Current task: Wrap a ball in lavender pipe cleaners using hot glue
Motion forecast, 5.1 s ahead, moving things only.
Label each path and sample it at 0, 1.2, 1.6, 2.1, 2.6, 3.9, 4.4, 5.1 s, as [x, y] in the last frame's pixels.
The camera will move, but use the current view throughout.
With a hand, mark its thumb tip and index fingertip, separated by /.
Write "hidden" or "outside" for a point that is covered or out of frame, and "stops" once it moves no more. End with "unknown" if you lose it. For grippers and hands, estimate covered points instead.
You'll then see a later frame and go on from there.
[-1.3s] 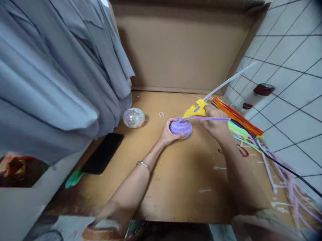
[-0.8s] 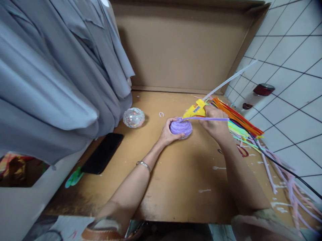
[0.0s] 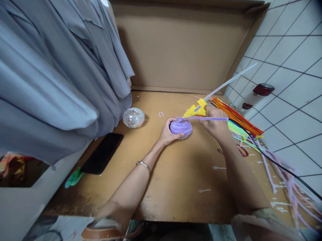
yellow hot glue gun: [197, 109] [202, 127] [208, 142] stops
lavender pipe cleaner: [204, 119] [205, 119] [207, 122] [209, 101] [203, 101] [201, 130] [206, 105] [204, 114]
left hand: [186, 136]/[177, 121] [185, 136]/[177, 121] [185, 137]/[178, 122] [185, 139]/[178, 123] [185, 139]/[179, 122] [180, 140]/[178, 123] stops
right hand: [202, 117]/[201, 116] [199, 130]/[204, 130] [184, 129]/[180, 121] [188, 118]/[188, 119] [187, 121]/[189, 122] [183, 127]/[186, 130] [182, 122]/[181, 124] [187, 127]/[186, 129]

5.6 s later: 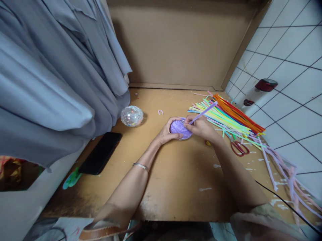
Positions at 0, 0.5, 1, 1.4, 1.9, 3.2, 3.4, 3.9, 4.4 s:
lavender wrapped ball: [181, 129] [180, 131] [180, 131] [180, 131] [181, 131] [176, 126] [175, 127] [175, 127] [178, 129]
yellow hot glue gun: [208, 142] [208, 142] [208, 142] [208, 142] [208, 142] [196, 127] [202, 129] [207, 126] [210, 128]
lavender pipe cleaner: [203, 112] [198, 116] [199, 116] [198, 116] [197, 125] [200, 148] [205, 135] [200, 143] [201, 156]
left hand: [182, 135]/[180, 121] [178, 122]/[178, 122] [175, 120]/[178, 122] [177, 121]/[178, 121] [179, 123]/[178, 122] [173, 121]/[172, 119] [173, 121]/[172, 119] [172, 122]/[170, 120] [176, 125]/[173, 123]
right hand: [187, 126]/[186, 127] [184, 127]/[182, 129] [183, 127]/[181, 129] [184, 126]/[181, 128] [186, 130]/[184, 129] [191, 132]/[195, 123] [201, 133]/[208, 132] [211, 135]/[212, 126] [216, 134]/[216, 127]

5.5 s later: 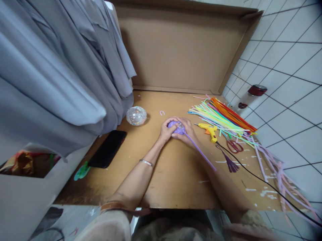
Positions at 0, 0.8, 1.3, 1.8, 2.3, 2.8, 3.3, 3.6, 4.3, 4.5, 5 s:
lavender wrapped ball: [177, 127] [178, 127] [178, 128] [179, 128] [180, 127] [180, 125] [173, 118] [177, 120] [186, 122] [183, 125] [181, 122]
lavender pipe cleaner: [200, 151] [194, 155] [202, 150] [202, 154] [199, 153] [203, 147] [197, 130] [205, 140] [206, 141] [207, 141] [209, 141]
left hand: [178, 125]/[177, 123] [179, 124]/[176, 121] [179, 125]/[176, 119] [181, 126]/[177, 119] [181, 127]/[178, 119] [185, 128]/[176, 117] [177, 122]/[165, 113] [182, 127]/[171, 114] unknown
right hand: [171, 135]/[176, 118] [174, 133]/[177, 122] [174, 135]/[180, 119] [173, 137]/[184, 118] [176, 135]/[187, 117] [178, 131]/[189, 117] [179, 133]/[178, 126] [175, 138]/[175, 122] [171, 137]/[172, 122] [176, 134]/[178, 118] [185, 127]/[189, 117]

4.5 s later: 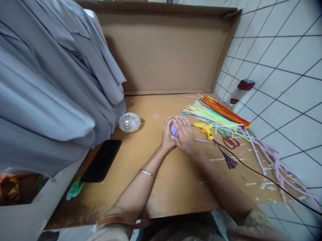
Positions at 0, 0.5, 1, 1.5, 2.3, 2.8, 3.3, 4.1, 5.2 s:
lavender wrapped ball: [178, 127] [175, 124] [171, 121] [172, 122] [179, 130] [179, 131] [179, 130] [175, 127] [177, 130]
lavender pipe cleaner: [203, 141] [205, 140] [199, 137] [198, 132] [206, 153] [204, 149] [204, 148] [171, 111] [150, 119]
left hand: [182, 133]/[175, 120] [183, 131]/[169, 117] [175, 126]/[163, 117] [168, 122]/[164, 117] [178, 129]/[174, 123] [177, 127]/[175, 124] [184, 138]/[179, 125] [183, 134]/[172, 120] [180, 131]/[174, 122]
right hand: [172, 136]/[172, 120] [180, 128]/[183, 117] [168, 143]/[164, 135] [186, 128]/[184, 122] [188, 128]/[185, 122] [188, 127]/[185, 124] [188, 126]/[186, 124] [186, 127]/[183, 124] [192, 124]/[190, 124]

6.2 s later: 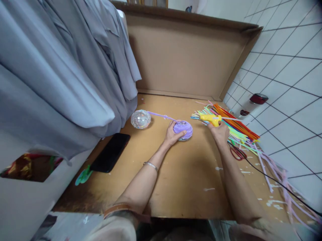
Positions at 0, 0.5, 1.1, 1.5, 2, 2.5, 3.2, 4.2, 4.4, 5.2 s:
yellow hot glue gun: [212, 120] [206, 114] [202, 117] [200, 117] [200, 117] [200, 118] [200, 118] [206, 116] [208, 121] [212, 145]
lavender pipe cleaner: [161, 116] [162, 121] [162, 121] [163, 121] [163, 121] [163, 120] [163, 122] [164, 121] [163, 120] [198, 116]
left hand: [186, 131]/[181, 122] [186, 134]/[182, 123] [187, 135]/[183, 123] [187, 136]/[184, 124] [188, 136]/[184, 124] [188, 136]/[184, 124] [188, 136]/[185, 124] [188, 136]/[185, 124] [188, 136]/[184, 124] [190, 140]/[189, 127]
right hand: [209, 124]/[214, 124] [205, 121]/[211, 119] [203, 123]/[206, 121] [202, 124]/[205, 122] [202, 124]/[205, 122] [203, 125]/[204, 123] [203, 125]/[205, 124] [204, 123]/[209, 121] [206, 125]/[212, 125] [189, 127]/[184, 128]

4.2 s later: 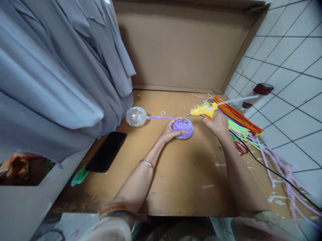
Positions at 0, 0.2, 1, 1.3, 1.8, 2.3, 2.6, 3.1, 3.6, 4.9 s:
yellow hot glue gun: [205, 110] [208, 116] [211, 142] stops
lavender pipe cleaner: [160, 118] [160, 117] [196, 111] [213, 109] [211, 110] [208, 110] [207, 109] [203, 109] [202, 109] [206, 111]
left hand: [186, 133]/[183, 120] [186, 132]/[182, 120] [189, 136]/[187, 122] [189, 136]/[188, 122] [189, 137]/[188, 122] [189, 137]/[188, 122] [187, 130]/[188, 122] [183, 123]/[185, 123] [183, 123]/[185, 123] [182, 125]/[184, 123]
right hand: [204, 118]/[208, 116] [206, 120]/[213, 120] [186, 123]/[181, 124] [193, 120]/[193, 122] [189, 122]/[192, 124] [189, 124]/[191, 126] [189, 125]/[190, 127] [188, 126]/[188, 126] [188, 127]/[188, 127] [186, 124]/[189, 128]

